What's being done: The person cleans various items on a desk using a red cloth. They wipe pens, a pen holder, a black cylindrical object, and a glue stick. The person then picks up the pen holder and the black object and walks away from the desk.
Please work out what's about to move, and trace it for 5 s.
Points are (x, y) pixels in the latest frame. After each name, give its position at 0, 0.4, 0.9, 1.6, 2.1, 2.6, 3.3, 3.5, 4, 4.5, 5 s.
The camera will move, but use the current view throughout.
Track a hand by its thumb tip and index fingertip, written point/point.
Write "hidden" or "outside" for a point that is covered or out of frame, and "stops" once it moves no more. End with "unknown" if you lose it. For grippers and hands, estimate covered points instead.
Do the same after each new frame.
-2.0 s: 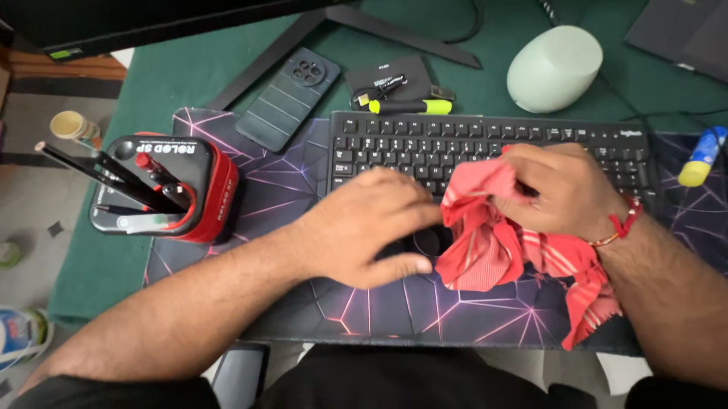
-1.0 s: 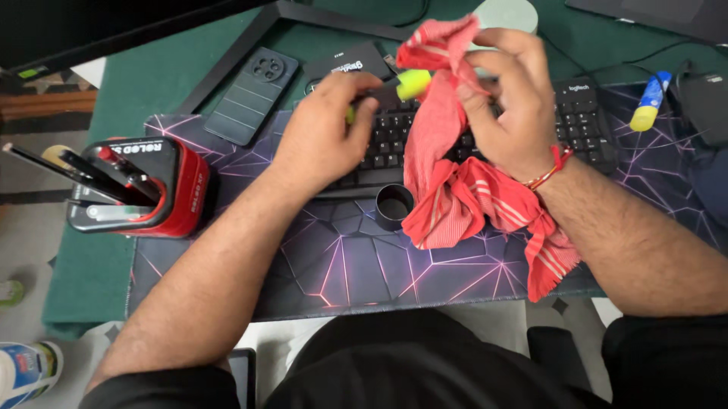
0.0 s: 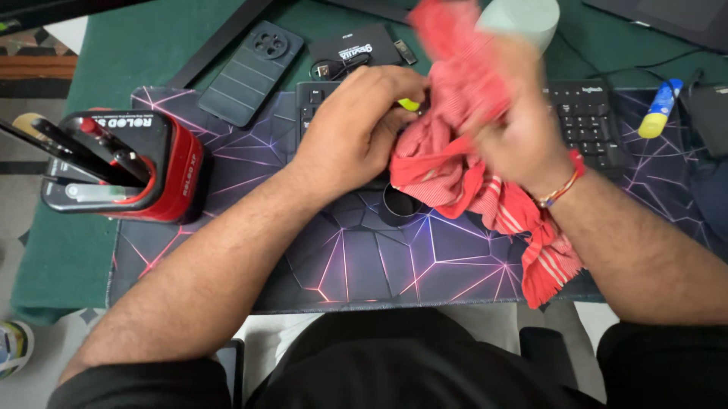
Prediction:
red striped cloth: (466, 159) (461, 189) (482, 160) (487, 150) (461, 176) (449, 185) (456, 185) (466, 177) (491, 166) (518, 153) (490, 189)
black and neon yellow highlighter: (411, 105) (426, 114) (448, 80) (390, 55) (425, 98) (403, 103) (392, 117) (411, 105) (378, 157) (402, 174) (402, 174)
left hand: (402, 110)/(412, 88) (424, 126)/(423, 92) (419, 115)/(418, 74) (383, 84)/(356, 64) (417, 133)/(418, 84) (414, 103)/(410, 96) (391, 114)/(397, 112) (389, 107)/(395, 108) (392, 146)/(377, 112) (386, 116)/(384, 96) (383, 96)/(380, 94)
right hand: (465, 114)/(482, 43) (445, 144)/(449, 118) (462, 113)/(483, 82) (449, 115)/(462, 75) (432, 145)/(440, 98) (441, 138)/(443, 103) (427, 154)/(426, 113) (443, 139)/(451, 110) unknown

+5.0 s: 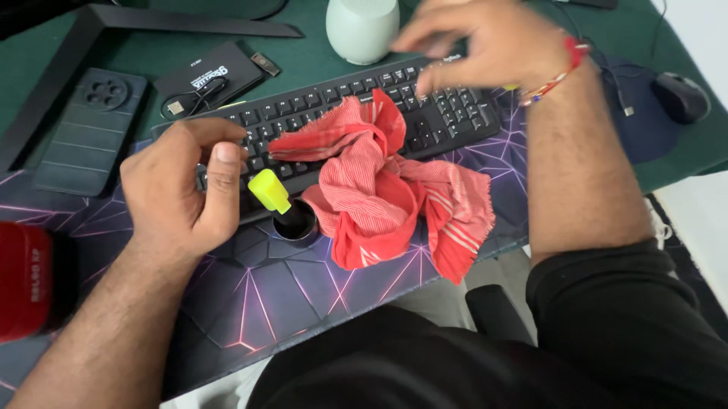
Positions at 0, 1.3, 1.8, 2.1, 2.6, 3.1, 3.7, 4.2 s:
red striped cloth: (381, 187) (381, 187) (381, 187) (381, 187) (381, 187) (381, 187) (381, 187) (400, 218)
blue glue stick: (471, 85) (471, 85) (471, 85) (494, 80) (486, 68) (474, 80) (227, 213) (145, 131)
yellow glue stick cap: (449, 119) (449, 119) (449, 119) (493, 105) (482, 91) (481, 113) (230, 197) (139, 151)
left hand: (230, 140)/(230, 135) (243, 141)/(242, 140) (247, 148)/(243, 155) (247, 147)/(242, 154) (251, 149)/(247, 152) (248, 150)/(242, 155) (295, 181)/(253, 122) (222, 113)/(190, 75)
right hand: (419, 97)/(398, 50) (522, 37)/(530, 31) (507, 43)/(524, 46) (502, 65)/(506, 56) (494, 52)/(491, 38) (498, 48)/(483, 46) (362, 136)/(371, 113) (380, 218)/(331, 165)

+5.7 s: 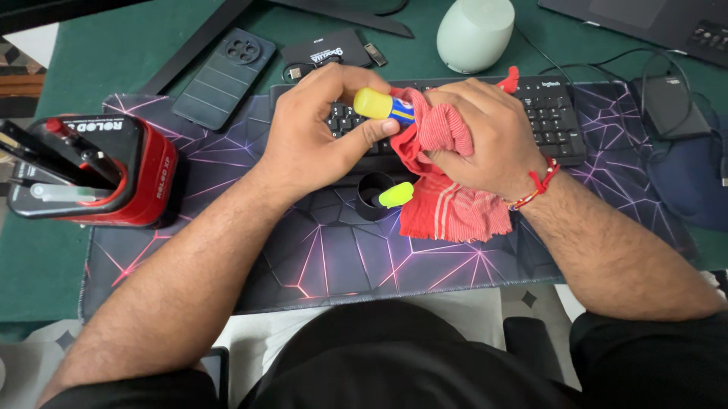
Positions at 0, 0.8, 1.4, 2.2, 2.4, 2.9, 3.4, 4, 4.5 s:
red striped cloth: (449, 176) (465, 140) (445, 171) (465, 147) (447, 153) (452, 171) (472, 169) (452, 184) (462, 187)
blue glue stick: (400, 111) (326, 99) (371, 126) (328, 93) (382, 121) (411, 122) (404, 113) (401, 121) (399, 128)
yellow glue stick cap: (372, 103) (328, 35) (346, 56) (370, 84) (378, 90) (399, 103) (420, 117) hidden hidden
left hand: (394, 126)/(379, 89) (330, 60)/(322, 35) (404, 137)/(394, 111) (361, 108)/(345, 82) (392, 141)/(389, 107) (396, 153)/(409, 133) (373, 143)/(401, 118) (379, 147)/(408, 126) (385, 158)/(411, 140)
right hand: (429, 152)/(431, 99) (457, 115)/(491, 57) (419, 151)/(424, 106) (455, 112)/(465, 69) (431, 126)/(438, 94) (445, 154)/(427, 107) (455, 116)/(447, 103) (435, 161)/(423, 106) (446, 152)/(433, 116)

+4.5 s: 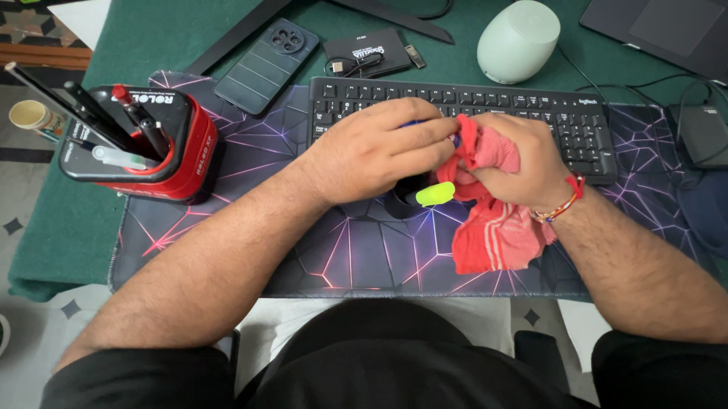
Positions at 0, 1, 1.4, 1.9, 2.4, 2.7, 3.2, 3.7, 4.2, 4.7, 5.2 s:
red striped cloth: (489, 199) (503, 180) (499, 194) (489, 217) stops
blue glue stick: (438, 133) (396, 86) (406, 102) (450, 130) (453, 135) (464, 158) (454, 145) (459, 156) (448, 141) (453, 146) (444, 137)
yellow glue stick cap: hidden (493, 111) (457, 132) (416, 129) hidden hidden hidden hidden hidden hidden hidden
left hand: (420, 161)/(450, 146) (383, 84)/(404, 58) (401, 113)/(417, 69) (431, 141)/(452, 112) (430, 143)/(460, 118) (452, 164)/(473, 138) (444, 159)/(464, 130) (446, 163)/(461, 137) (435, 156)/(451, 128) (435, 155)/(454, 126) (430, 149)/(450, 119)
right hand: (476, 163)/(467, 127) (496, 127)/(520, 93) (479, 149)/(477, 117) (463, 148)/(465, 101) (482, 141)/(465, 121) (504, 128)/(464, 121) (483, 145)/(464, 123) (485, 126)/(455, 136) (476, 145)/(453, 124) (478, 131)/(445, 138) (469, 153)/(448, 129)

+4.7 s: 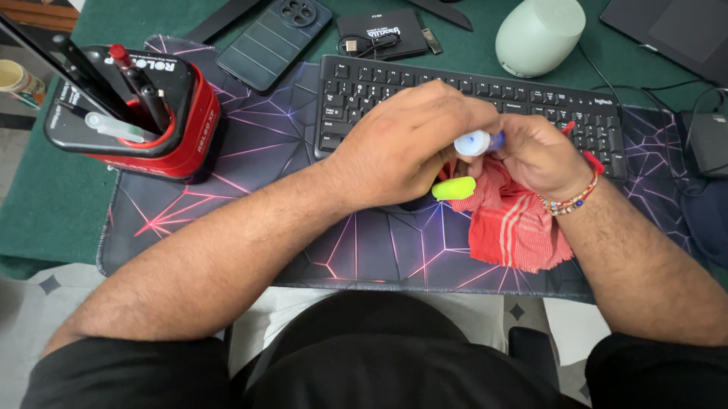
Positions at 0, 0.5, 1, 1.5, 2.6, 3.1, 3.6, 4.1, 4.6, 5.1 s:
blue glue stick: (480, 142) (472, 131) (479, 132) (471, 123) (466, 103) (465, 104) (468, 107) (466, 109) (463, 105) (464, 103)
left hand: (463, 150)/(493, 121) (458, 143)/(489, 112) (461, 140)/(479, 109) (468, 146)/(473, 99) (468, 122)/(460, 79) (469, 125)/(461, 85) (464, 128)/(468, 92) (463, 135)/(469, 103) (469, 139)/(471, 67) (459, 133)/(464, 52)
right hand: (506, 129)/(468, 132) (494, 151)/(473, 124) (507, 127)/(470, 120) (492, 150)/(475, 121) (489, 143)/(466, 134) (491, 144)/(468, 128) (522, 113)/(476, 156) (498, 138)/(474, 148) (481, 143)/(466, 143) (481, 135)/(467, 138)

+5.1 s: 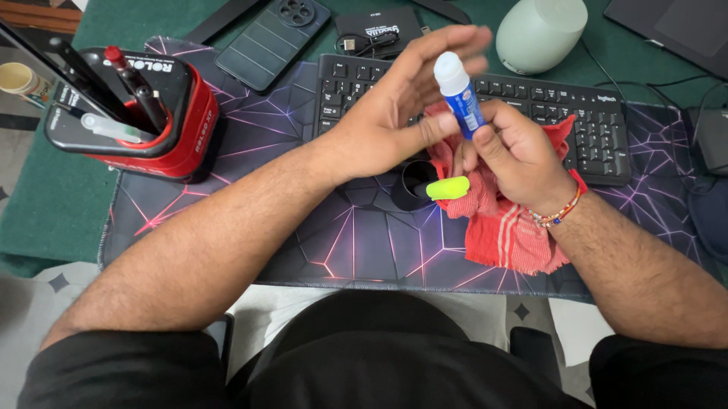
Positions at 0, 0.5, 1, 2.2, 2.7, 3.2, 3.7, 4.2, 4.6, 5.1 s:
left hand: (455, 128)/(460, 47) (454, 118)/(455, 39) (449, 127)/(434, 24) (466, 129)/(443, 13) (451, 135)/(447, 36) (455, 140)/(443, 28) (454, 124)/(453, 22) (451, 122)/(447, 31) (452, 121)/(449, 40) (451, 129)/(452, 36)
right hand: (478, 129)/(464, 133) (475, 134)/(462, 132) (476, 131)/(462, 131) (474, 128)/(462, 129) (468, 135)/(455, 121) (471, 129)/(459, 116) stops

